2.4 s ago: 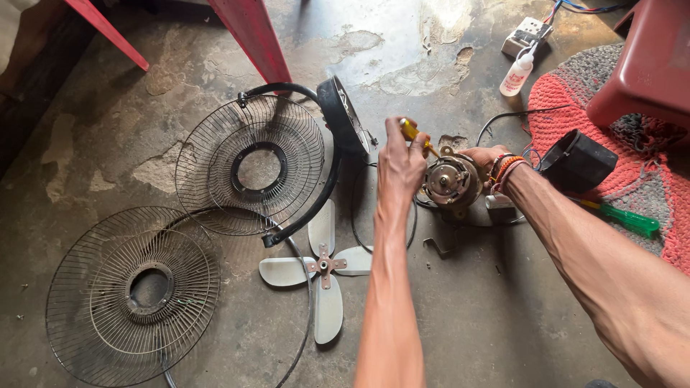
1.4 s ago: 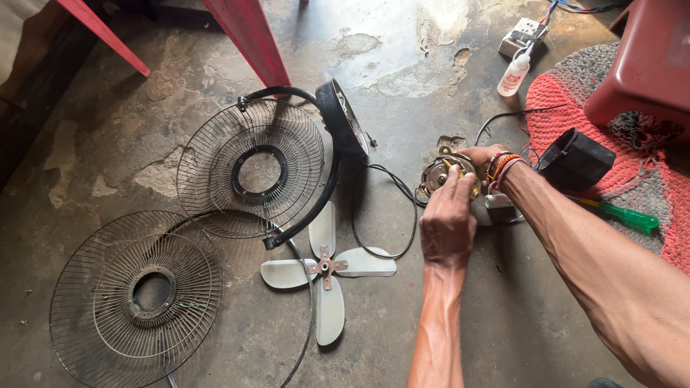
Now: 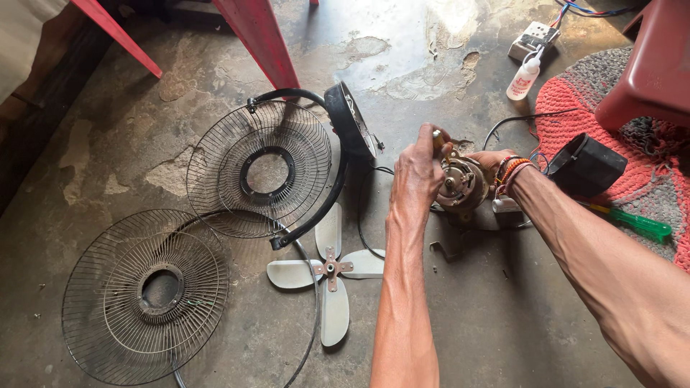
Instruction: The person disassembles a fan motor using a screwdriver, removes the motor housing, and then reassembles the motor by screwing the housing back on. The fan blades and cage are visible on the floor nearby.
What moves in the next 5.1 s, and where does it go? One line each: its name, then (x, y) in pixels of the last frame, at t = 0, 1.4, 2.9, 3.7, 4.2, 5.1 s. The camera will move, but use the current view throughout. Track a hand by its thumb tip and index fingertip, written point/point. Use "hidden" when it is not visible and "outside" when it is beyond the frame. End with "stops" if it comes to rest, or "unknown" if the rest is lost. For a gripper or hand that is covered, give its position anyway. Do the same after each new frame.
yellow-handled screwdriver: (442, 144) hidden (387, 161) (415, 174) (410, 170) (414, 165)
left hand: (434, 152)/(442, 138) (477, 211)/(438, 170) (381, 150)/(374, 146) (422, 172)/(405, 175) (409, 169)/(396, 172) (409, 164)/(401, 161)
right hand: (460, 156)/(455, 168) (458, 159)/(468, 178) (457, 155)/(459, 163) (456, 157)/(455, 165) (457, 155)/(459, 162) (463, 153)/(466, 160)

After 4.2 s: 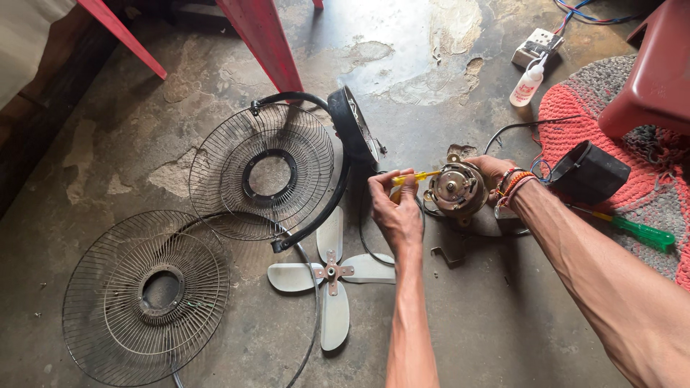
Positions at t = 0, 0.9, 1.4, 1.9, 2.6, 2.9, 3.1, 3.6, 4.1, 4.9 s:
yellow-handled screwdriver: (414, 177) (417, 173) (415, 167) (398, 167) (435, 209) stops
left hand: (413, 175)/(400, 178) (412, 170)/(404, 166) (413, 160)/(408, 155) (395, 157)/(392, 155) (443, 241)/(442, 232) (452, 243)/(448, 238) (451, 245)/(448, 241) (448, 168)/(444, 166) (464, 165)/(460, 159) (453, 166)/(449, 160)

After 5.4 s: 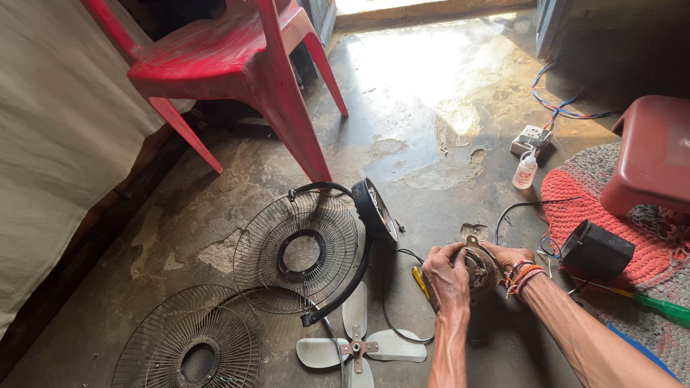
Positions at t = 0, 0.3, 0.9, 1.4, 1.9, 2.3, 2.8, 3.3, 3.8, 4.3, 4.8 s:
left hand: (462, 250)/(460, 243) (459, 251)/(461, 242) (461, 249)/(455, 248) (460, 248)/(455, 248) (456, 254)/(447, 256) (457, 251)/(458, 245) (463, 244)/(453, 248) (457, 247)/(456, 241) (444, 230)/(439, 230) (446, 240)/(435, 247) (446, 242)/(439, 247)
right hand: (479, 242)/(482, 250) (479, 242)/(484, 251) (481, 242)/(485, 251) (480, 241)/(485, 252) (480, 241)/(486, 252) (480, 241)/(488, 252) (486, 231)/(475, 246) (470, 259)/(470, 255) (461, 251)/(464, 253) stops

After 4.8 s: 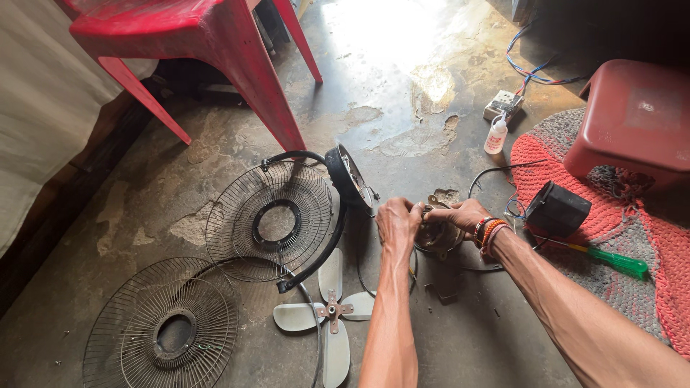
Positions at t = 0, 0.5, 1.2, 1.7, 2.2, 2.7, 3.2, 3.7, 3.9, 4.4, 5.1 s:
left hand: (420, 205)/(413, 210) (423, 206)/(425, 196) (419, 204)/(415, 204) (414, 205)/(408, 208) (415, 206)/(411, 204) (419, 205)/(413, 209) (421, 203)/(417, 205) (420, 201)/(415, 204) (420, 205)/(417, 201) (418, 205)/(410, 213) (419, 210)/(410, 207)

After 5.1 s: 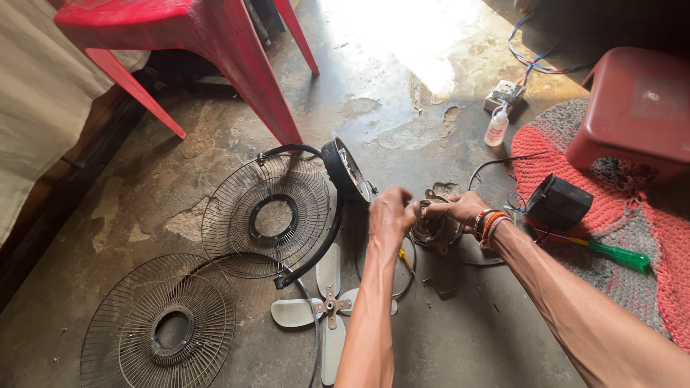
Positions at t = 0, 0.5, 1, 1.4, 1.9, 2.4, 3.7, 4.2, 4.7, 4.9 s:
round metal fan motor: (437, 223) (439, 225) (438, 225) (437, 226) (436, 201) (460, 114) (462, 114) (458, 97) stops
left hand: (417, 204)/(408, 201) (424, 205)/(421, 198) (424, 201)/(411, 198) (415, 201)/(409, 203) (409, 175)/(406, 184) (420, 72)/(421, 78) (437, 85)/(425, 89) (419, 57)/(431, 74) (453, 65)/(452, 74) (454, 70)/(449, 78)
right hand: (427, 211)/(434, 213) (430, 212)/(433, 215) (426, 207)/(436, 215) (419, 210)/(432, 218) (420, 184)/(444, 198) (432, 104)/(462, 113) (441, 92)/(465, 112) (466, 61)/(456, 72) (472, 63)/(462, 74) (467, 62)/(457, 72)

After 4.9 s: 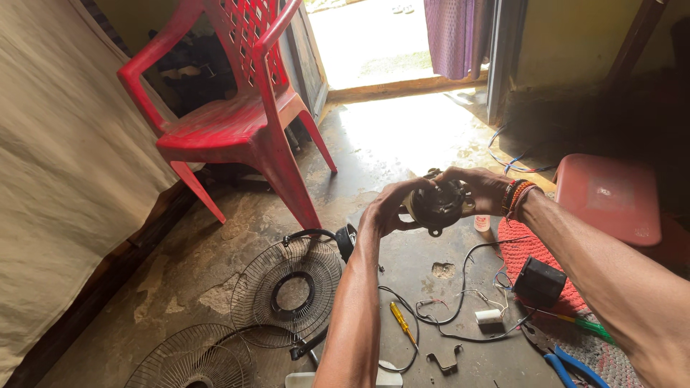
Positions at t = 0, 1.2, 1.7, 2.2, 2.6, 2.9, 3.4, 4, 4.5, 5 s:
round metal fan motor: (436, 203) (416, 197) stops
left hand: (429, 186)/(430, 188) (422, 183)/(390, 176) (431, 184)/(393, 171) stops
right hand: (440, 178)/(437, 183) (425, 168)/(436, 177) (437, 172)/(440, 188) (435, 164)/(445, 182) (435, 162)/(442, 179) (433, 175)/(437, 179) (437, 165)/(439, 187) (433, 167)/(441, 182) (436, 174)/(443, 184) (435, 176)/(437, 190)

